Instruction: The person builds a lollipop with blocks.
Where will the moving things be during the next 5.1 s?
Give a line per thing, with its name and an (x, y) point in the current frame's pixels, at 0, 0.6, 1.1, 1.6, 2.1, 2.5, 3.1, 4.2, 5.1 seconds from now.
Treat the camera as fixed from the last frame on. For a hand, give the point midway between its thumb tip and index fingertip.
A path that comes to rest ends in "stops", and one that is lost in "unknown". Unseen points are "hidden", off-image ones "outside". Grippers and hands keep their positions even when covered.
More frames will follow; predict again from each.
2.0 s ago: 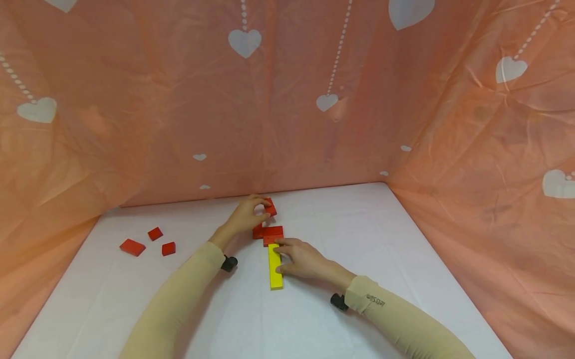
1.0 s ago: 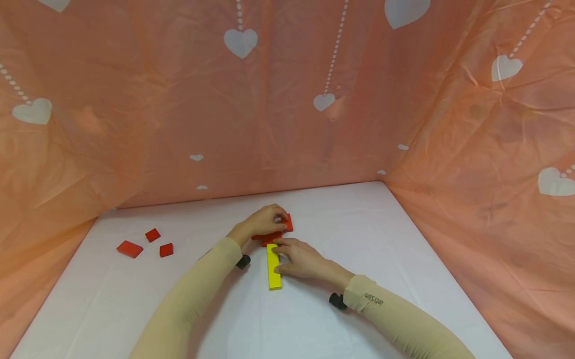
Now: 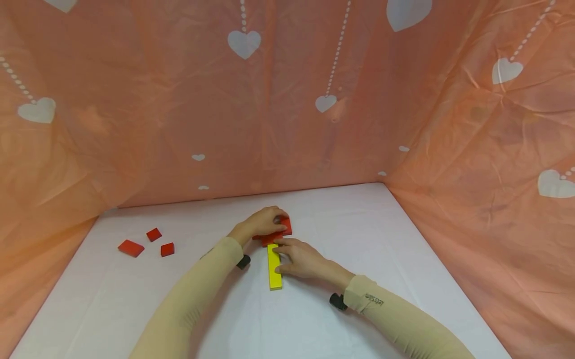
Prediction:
small red square block: (167, 249) (167, 249) (167, 249) (167, 249) (167, 249) (167, 248) (166, 247) (185, 234) (245, 215)
left hand: (284, 224) (284, 225) (284, 225) (272, 214) (233, 216) (195, 225) (164, 249) (179, 235) (242, 218)

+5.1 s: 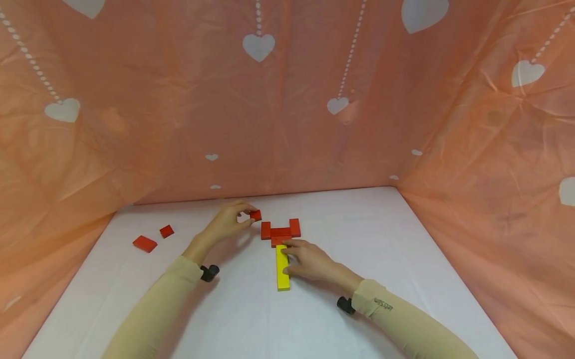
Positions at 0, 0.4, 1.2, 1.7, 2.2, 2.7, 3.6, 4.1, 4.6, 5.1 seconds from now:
small red square block: (255, 215) (273, 218) (278, 223) stops
left hand: (252, 218) (271, 220) (277, 223) (279, 223) (277, 223) (277, 224) (244, 211) (190, 214) (164, 227) (162, 232)

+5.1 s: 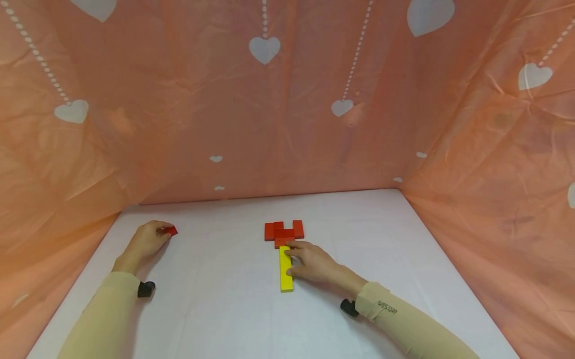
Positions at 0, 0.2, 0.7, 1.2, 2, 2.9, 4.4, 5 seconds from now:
small red square block: (172, 230) (173, 230) (187, 220) (214, 212) (255, 213) (286, 220) (289, 223) (290, 226)
left hand: (167, 232) (168, 231) (184, 221) (210, 212) (253, 215) (285, 222) (289, 224) (292, 226)

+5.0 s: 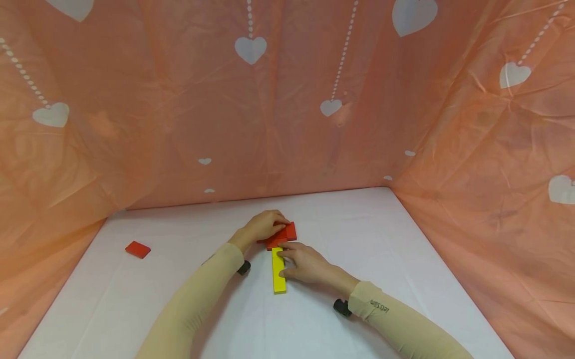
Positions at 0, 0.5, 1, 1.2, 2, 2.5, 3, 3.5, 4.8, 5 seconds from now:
red rectangular block: (137, 249) (137, 249) (137, 249) (137, 249) (137, 249) (137, 249) (137, 249) (139, 251) (200, 227) (219, 223)
left hand: (284, 227) (287, 227) (287, 227) (287, 227) (235, 222) (168, 233) (135, 249) (134, 253) (194, 231) (214, 227)

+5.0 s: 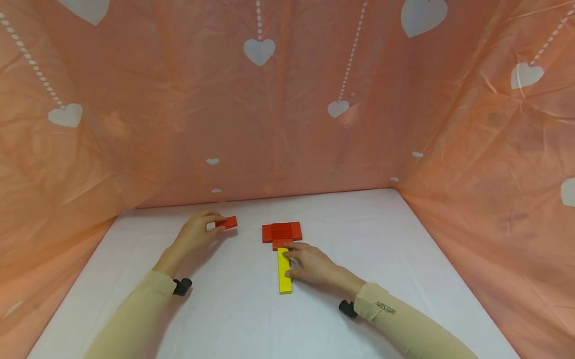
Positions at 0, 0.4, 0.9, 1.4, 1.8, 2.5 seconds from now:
red rectangular block: (226, 222) (253, 218) (273, 216) (279, 217) stops
left hand: (221, 226) (248, 222) (268, 218) (275, 219) stops

